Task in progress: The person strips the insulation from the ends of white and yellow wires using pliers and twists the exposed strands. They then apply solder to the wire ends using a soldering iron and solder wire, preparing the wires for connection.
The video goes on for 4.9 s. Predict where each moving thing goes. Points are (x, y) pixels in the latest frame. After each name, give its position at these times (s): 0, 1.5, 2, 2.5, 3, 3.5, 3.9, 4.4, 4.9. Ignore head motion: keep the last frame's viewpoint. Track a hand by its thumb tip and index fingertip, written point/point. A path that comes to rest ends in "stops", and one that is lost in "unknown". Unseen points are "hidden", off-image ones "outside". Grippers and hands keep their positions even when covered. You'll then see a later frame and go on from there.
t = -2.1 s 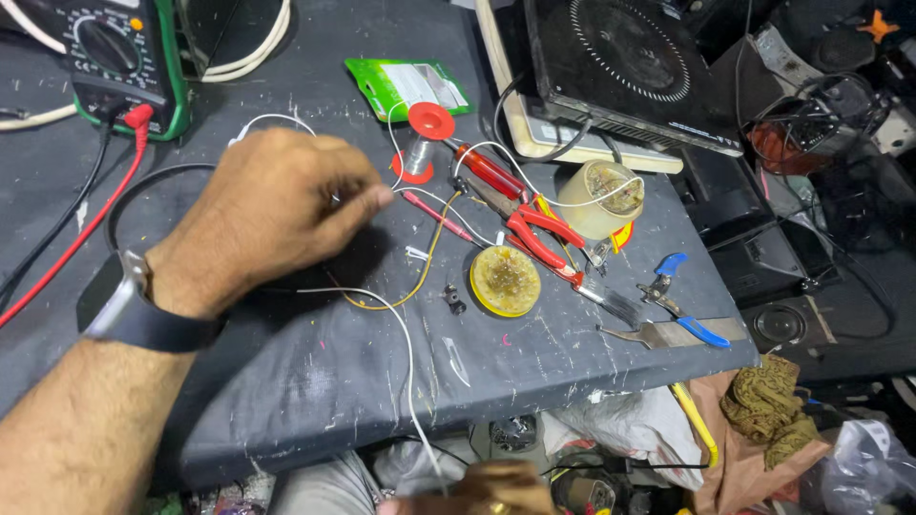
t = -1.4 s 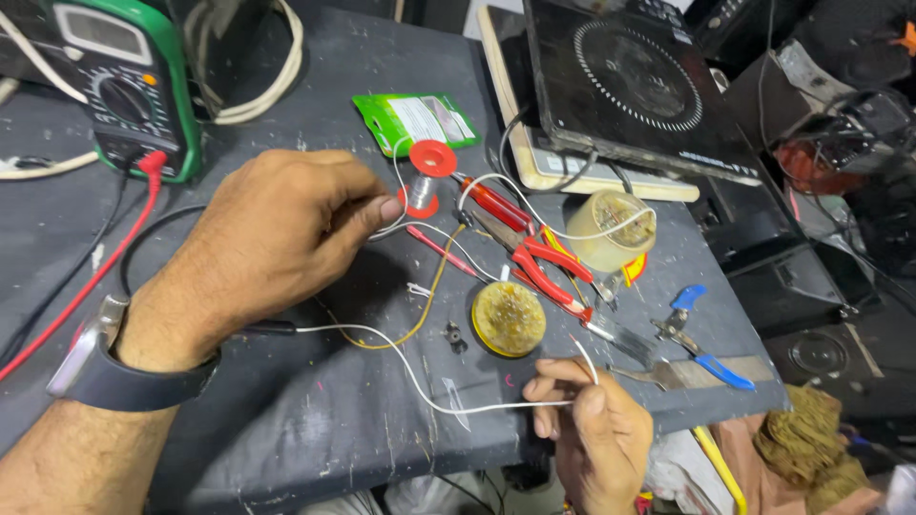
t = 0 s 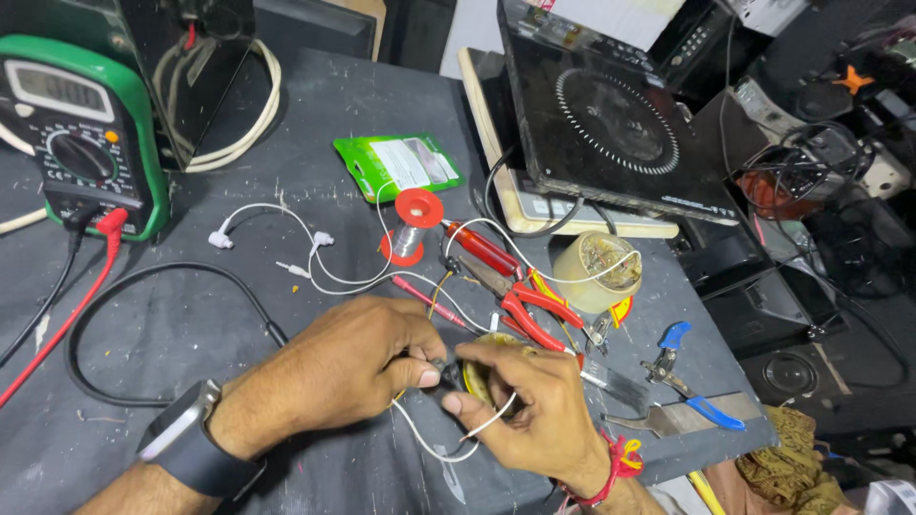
white wire: (441, 458) (444, 458) (422, 408) (440, 416) (429, 433) (429, 435) (427, 436) (430, 438) (436, 432)
small black earbud shell: (449, 376) hidden hidden (360, 236) (382, 266) (388, 272) (389, 272) (388, 277) (391, 282)
left hand: (434, 375)/(434, 359) (443, 353)/(448, 316) (360, 228)/(380, 221) (335, 240)/(354, 218) (364, 269)/(384, 247) (375, 275)/(391, 255) (381, 279)/(394, 256) (385, 282)/(398, 259) (388, 285)/(398, 262)
right hand: (452, 399)/(462, 351) (431, 380)/(434, 342) (463, 263)/(443, 257) (468, 269)/(454, 259) (439, 286)/(446, 289) (436, 288)/(448, 294) (436, 287)/(446, 295) (424, 293)/(437, 291) (419, 294)/(419, 272)

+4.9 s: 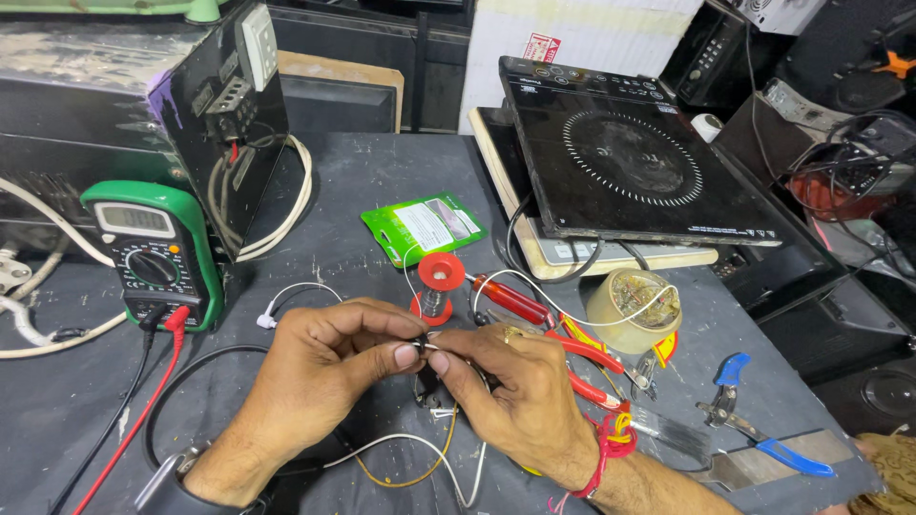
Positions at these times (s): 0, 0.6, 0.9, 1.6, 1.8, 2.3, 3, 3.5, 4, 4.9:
left hand: (410, 353)/(418, 329) (404, 346)/(414, 326) (405, 349)/(414, 325) (410, 353)/(418, 333) (410, 353)/(421, 333) (417, 348)/(412, 291) (416, 350)/(414, 287) (412, 347)/(414, 288) (418, 346)/(425, 308) (421, 352)/(434, 333)

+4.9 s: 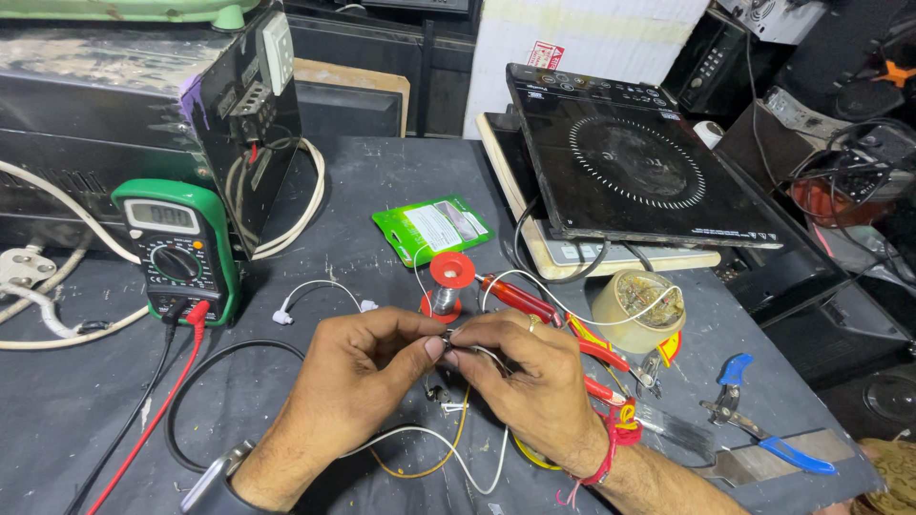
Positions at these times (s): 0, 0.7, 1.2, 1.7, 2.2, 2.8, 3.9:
left hand: (436, 348)/(449, 330) (439, 350)/(444, 318) (443, 353)/(446, 321) (443, 353)/(448, 322) (443, 348)/(449, 321) (443, 341)/(448, 318) (435, 337)/(427, 330)
right hand: (454, 357)/(458, 336) (470, 337)/(463, 327) (469, 342)/(458, 332) (466, 343)/(463, 329) (464, 341)/(457, 341) (467, 339)/(460, 330) (452, 348)/(451, 325)

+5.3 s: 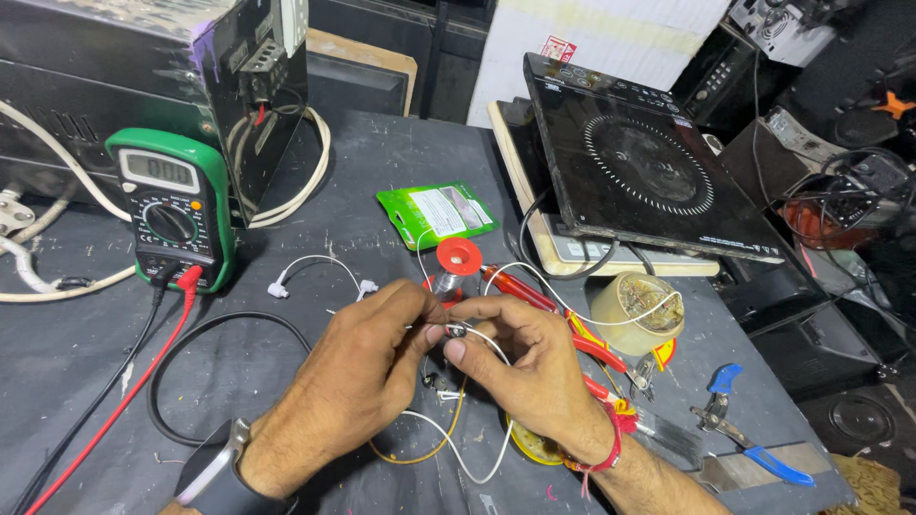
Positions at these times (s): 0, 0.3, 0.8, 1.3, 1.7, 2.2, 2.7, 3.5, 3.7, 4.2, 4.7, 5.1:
small black earbud shell: (455, 330) (450, 329) (450, 326) (453, 326) (453, 335) (461, 333) (448, 334) (442, 323) (449, 324) (454, 328) (435, 326) (437, 334)
left hand: (434, 329)/(430, 319) (436, 329)/(435, 317) (435, 327)/(431, 322) (439, 326)/(433, 322) (433, 329)/(429, 318) (420, 331)/(424, 302) (437, 335)/(445, 334) (429, 325)/(436, 317) (435, 329)/(439, 316) (446, 342)/(457, 313) (430, 336)/(446, 314) (431, 337)/(444, 320)
right hand: (452, 348)/(448, 314) (453, 343)/(449, 318) (457, 339)/(456, 320) (470, 338)/(468, 313) (463, 351)/(463, 316) (469, 345)/(466, 320) (456, 350)/(455, 325) (460, 355)/(460, 326) (461, 349)/(464, 323) (466, 340)/(466, 324) (464, 346)/(467, 325) (455, 352)/(457, 328)

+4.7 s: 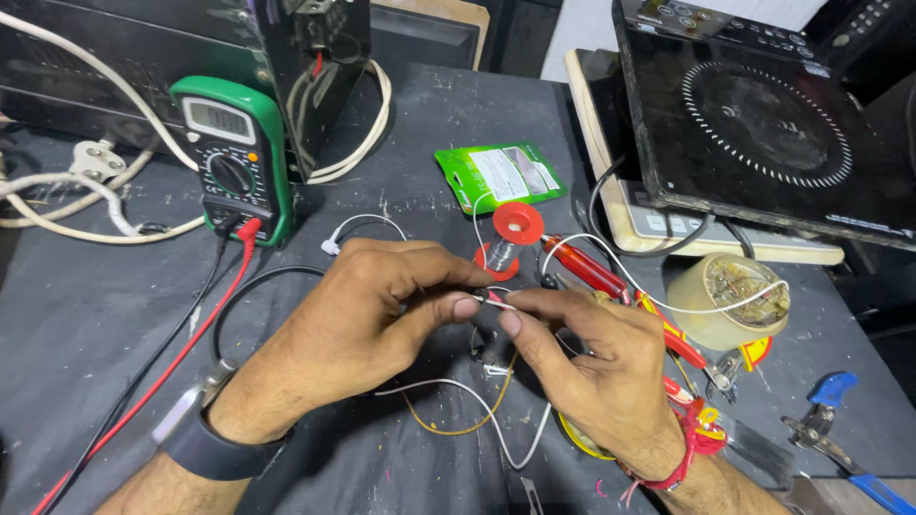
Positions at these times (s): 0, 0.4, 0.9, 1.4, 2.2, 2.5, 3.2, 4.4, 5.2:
white wire: (517, 466) (515, 474) (516, 483) (526, 462) (531, 465) (530, 465) (540, 473) (537, 452) (528, 469)
small black earbud shell: (479, 298) (479, 306) (478, 305) (466, 290) (475, 299) (474, 306) (483, 313) (455, 321) (452, 331)
left hand: (473, 309)/(493, 285) (474, 310)/(490, 291) (474, 309)/(490, 286) (462, 296)/(478, 274) (476, 307)/(487, 287) (474, 311)/(492, 293) (481, 320)/(501, 301) (422, 334)/(442, 313) (398, 301)/(404, 289)
right hand: (511, 322)/(516, 299) (500, 328)/(505, 301) (500, 338)/(503, 306) (514, 334)/(512, 299) (514, 330)/(512, 307) (517, 330)/(519, 304) (531, 329)/(534, 306) (569, 296)/(560, 288) (542, 307)/(528, 276)

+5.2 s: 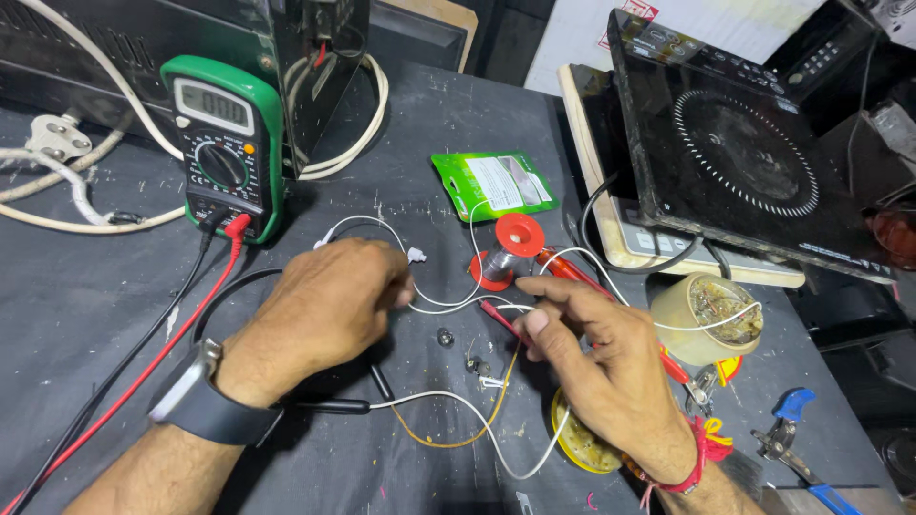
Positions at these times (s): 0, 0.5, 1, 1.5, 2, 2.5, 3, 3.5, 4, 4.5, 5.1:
white wire: (520, 476) (515, 482) (517, 476) (521, 477) (513, 475) (514, 474) (509, 476) (509, 455) (519, 464) stops
short yellow wire stub: hidden (486, 315) (498, 328) (500, 325) (504, 327) (509, 332) (515, 337) (481, 295) (479, 303) (480, 295) (496, 313)
thin pink-handled tool: (501, 319) (501, 319) (501, 319) (501, 319) (501, 319) (501, 319) (501, 319) (501, 319) (492, 309) (596, 262) (540, 339)
left hand: (392, 305)/(398, 293) (479, 305)/(487, 321) (492, 314)/(495, 336) (489, 316)/(494, 338) (495, 318)/(494, 334) (499, 319)/(489, 339) (503, 334)/(492, 344) (475, 290)/(475, 310) (471, 292)/(476, 311) (469, 280)/(475, 306) (488, 303)/(494, 322)
right hand: (538, 318)/(524, 287) (544, 330)/(526, 313) (506, 338)/(517, 318) (508, 339)/(518, 323) (519, 336)/(522, 320) (523, 337)/(530, 327) (521, 340)/(537, 338) (571, 345)/(563, 330) (494, 312)/(513, 311) (597, 296)/(625, 282) (521, 339)/(518, 318)

